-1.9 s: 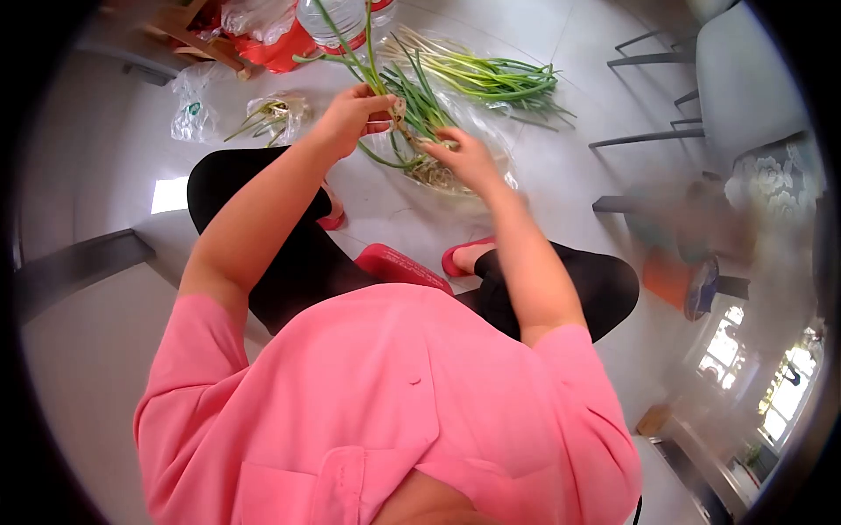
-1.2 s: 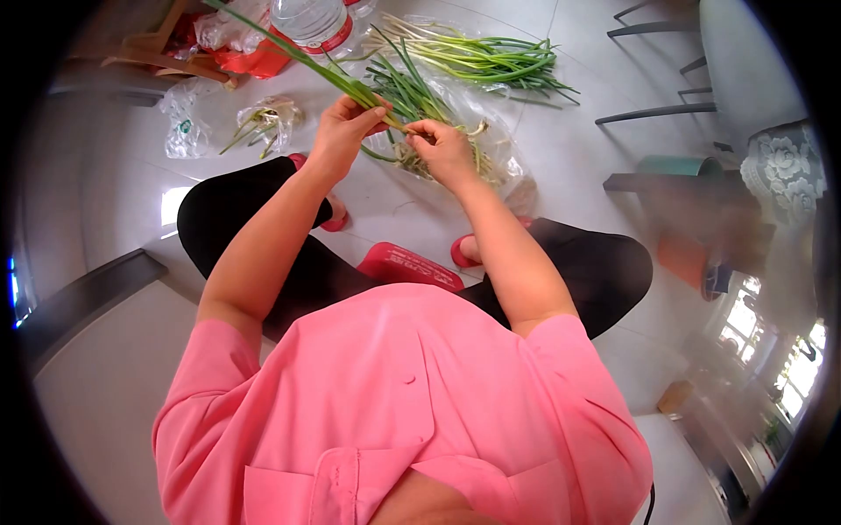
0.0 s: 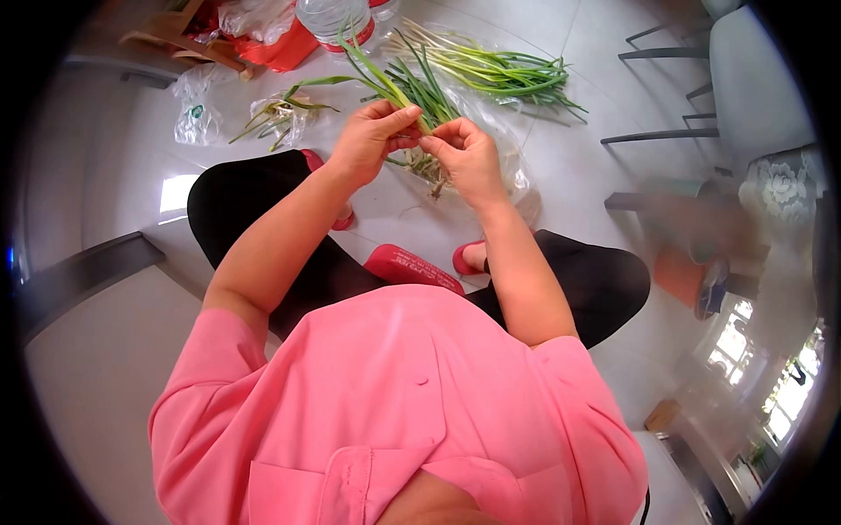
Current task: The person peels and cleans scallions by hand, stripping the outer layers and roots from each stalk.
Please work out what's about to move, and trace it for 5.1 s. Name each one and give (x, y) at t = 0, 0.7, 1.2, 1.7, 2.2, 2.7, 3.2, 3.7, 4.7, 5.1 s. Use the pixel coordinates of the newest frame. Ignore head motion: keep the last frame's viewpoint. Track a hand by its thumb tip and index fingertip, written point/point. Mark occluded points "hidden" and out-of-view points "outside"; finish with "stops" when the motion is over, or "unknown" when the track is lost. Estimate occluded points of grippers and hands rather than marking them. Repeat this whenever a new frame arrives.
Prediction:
slender scallion: (405, 105) (416, 114) (436, 108) (396, 96) (319, 62) (315, 52) (366, 68) (381, 78) (375, 83) (353, 75)
left hand: (412, 105)/(413, 113) (407, 108)/(418, 113) (438, 127)/(435, 127) (405, 103)/(411, 102) (320, 61)/(329, 56) (306, 49)/(319, 42) (382, 70)/(396, 71) (388, 77)/(411, 81) (390, 83)/(406, 82) (355, 66)/(371, 72)
right hand: (425, 140)/(434, 136) (437, 138)/(437, 138) (441, 113)/(430, 121) (458, 112)/(446, 114) (484, 170)/(487, 170) (465, 153)/(470, 145) (406, 98)/(404, 101) (411, 109)/(411, 108) (462, 101)/(449, 105) (504, 126)/(512, 129)

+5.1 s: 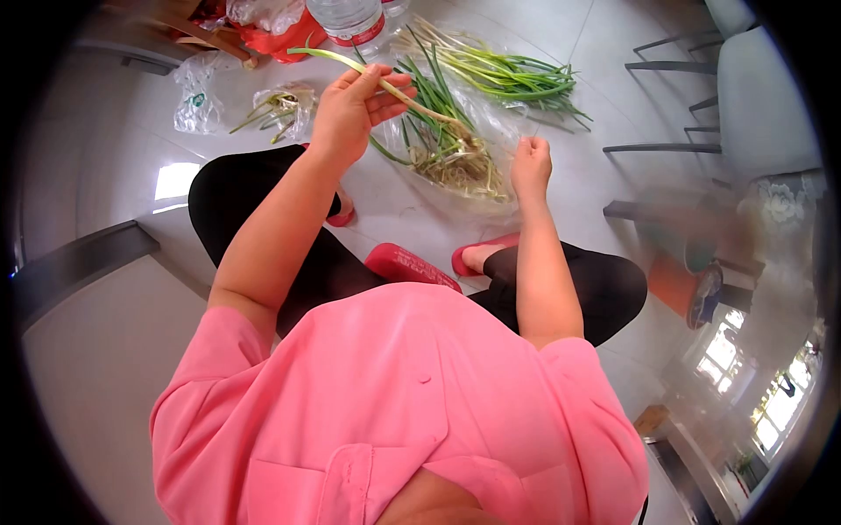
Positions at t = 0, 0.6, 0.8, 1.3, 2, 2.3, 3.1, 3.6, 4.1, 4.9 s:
slender scallion: (371, 74) (402, 90) (389, 83) (344, 71) (342, 64) (361, 50) (353, 63) (375, 73) (381, 58) (505, 133)
left hand: (373, 64)/(388, 71) (422, 93)/(430, 100) (409, 83)/(415, 93) (339, 58)/(354, 66) (339, 50)/(354, 56) (422, 83)/(433, 78) (437, 107)/(438, 103) (426, 107)/(439, 108) (426, 124)/(442, 110) (411, 225)/(422, 227)
right hand: (513, 132)/(521, 136) (442, 130)/(450, 126) (452, 122)/(458, 120) (518, 153)/(513, 155) (451, 146)/(459, 138) (439, 148)/(437, 148) (467, 145)/(464, 143) (466, 147)/(458, 146) (478, 141)/(478, 133) (510, 89)/(486, 90)

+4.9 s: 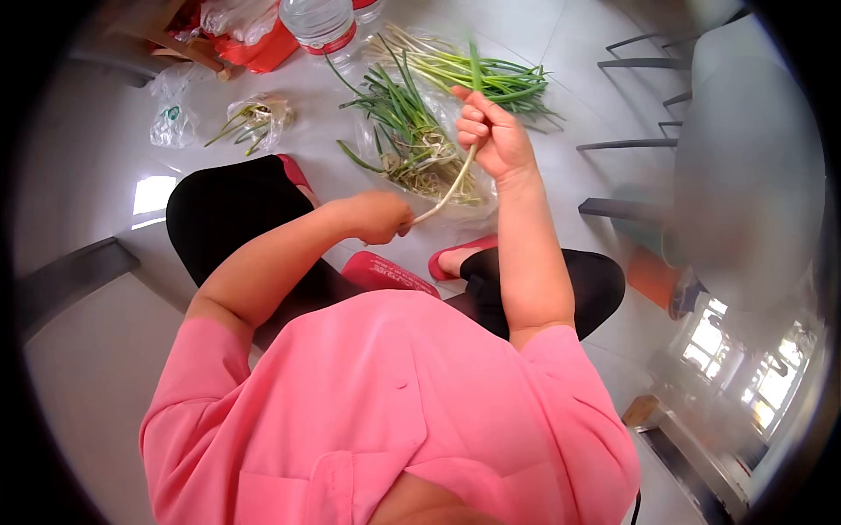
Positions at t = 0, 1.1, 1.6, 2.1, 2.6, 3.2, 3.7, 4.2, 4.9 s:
slender scallion: (476, 138) (479, 69) hidden hidden hidden hidden hidden hidden hidden
thick scallion: hidden hidden hidden hidden (426, 147) (426, 156) (413, 175) (400, 156) (348, 168)
left hand: (385, 233)/(396, 234) (397, 23)/(425, 3) (411, 171)/(411, 156) (398, 220)/(410, 214) (410, 200)/(424, 185) (415, 187)/(415, 183) (416, 163)/(411, 170) (426, 170)/(435, 167) (358, 164)/(372, 160)
right hand: (481, 94)/(456, 95) (554, 86)/(538, 95) (444, 148)/(452, 147) (457, 165)/(459, 166) (433, 206)/(432, 202) (449, 182)/(453, 175) (440, 200)/(445, 191) (430, 189)/(427, 181) (453, 189)/(451, 190)

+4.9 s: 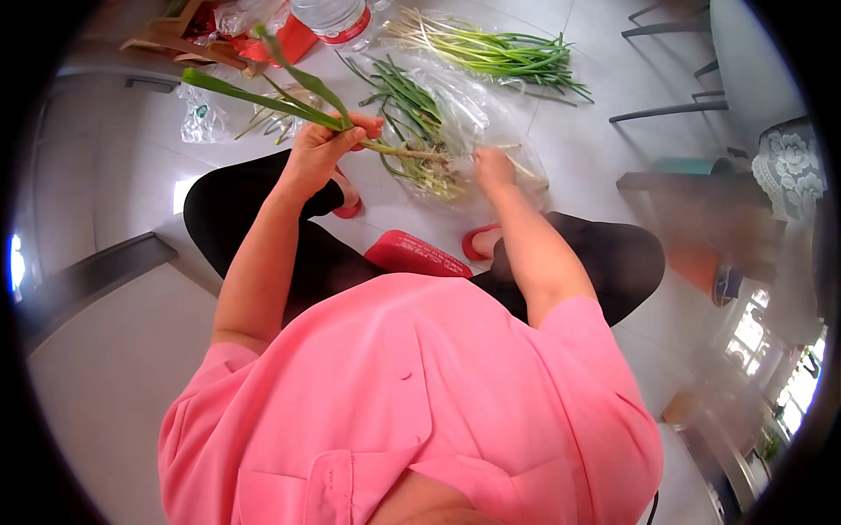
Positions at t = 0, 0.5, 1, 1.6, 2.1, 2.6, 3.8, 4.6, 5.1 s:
thick scallion: (355, 136) (355, 128) (343, 123) (338, 117) (332, 104) (328, 101) (365, 108) (360, 102) (378, 112)
left hand: (362, 131)/(376, 126) (359, 112)/(366, 111) (337, 106)/(342, 107) (333, 100)/(345, 97) (325, 90)/(335, 85) (318, 91)/(326, 90) (355, 99)/(371, 94) (367, 110)/(374, 95) (380, 111)/(390, 98)
right hand: (478, 162)/(477, 164) (462, 161)/(462, 158) (518, 165)/(518, 168) (478, 141)/(484, 140) (457, 138)/(462, 140) (469, 118)/(462, 127) (446, 160)/(450, 153) (461, 159)/(470, 145) (426, 133)/(423, 125)

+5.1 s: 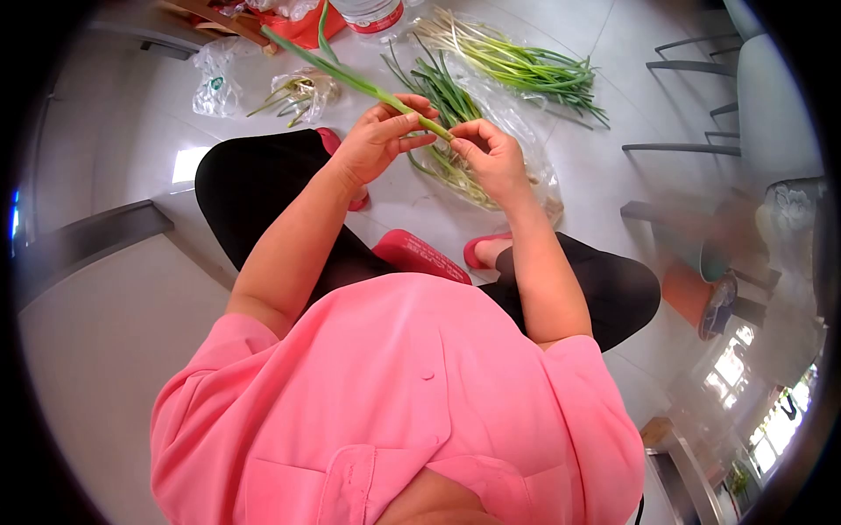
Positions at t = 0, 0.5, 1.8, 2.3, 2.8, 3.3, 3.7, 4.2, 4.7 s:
right hand: (455, 142)/(453, 134) (456, 141)/(454, 130) (460, 142)/(454, 140) (467, 149)/(462, 139) (464, 144)/(469, 139) (462, 144)/(467, 137) stops

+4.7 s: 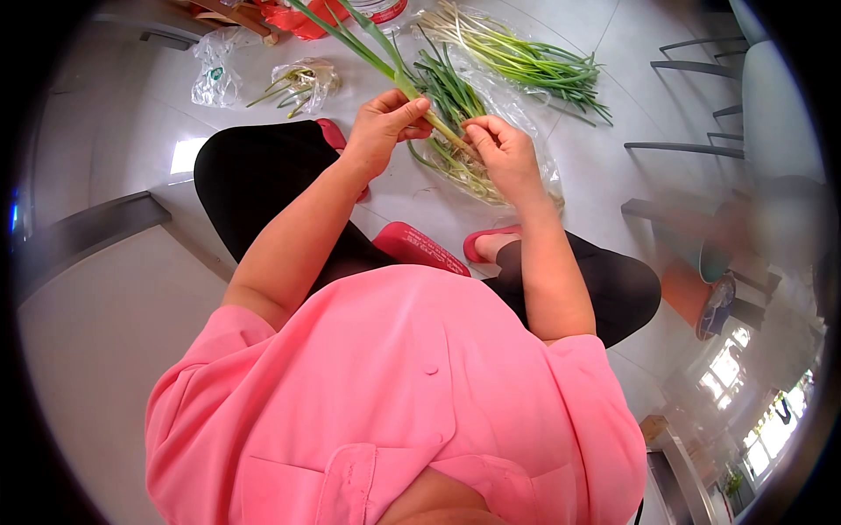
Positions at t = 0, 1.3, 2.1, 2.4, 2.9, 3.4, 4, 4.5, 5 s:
thick scallion: (419, 102) (414, 98) (419, 107) (416, 105) (393, 96) (388, 94) (422, 100) stops
left hand: (424, 99)/(428, 102) (395, 82)/(417, 89) (431, 111)/(440, 108) (430, 108)/(439, 108) (388, 87)/(395, 86) (379, 88)/(385, 85) (392, 98)/(396, 88) stops
right hand: (472, 130)/(467, 128) (465, 141)/(461, 134) (465, 140)/(467, 135) (466, 135)/(464, 132) (510, 142)/(511, 143) (506, 154)/(502, 157) (555, 103)/(544, 92) (574, 102)/(561, 92) (571, 105)/(561, 95)

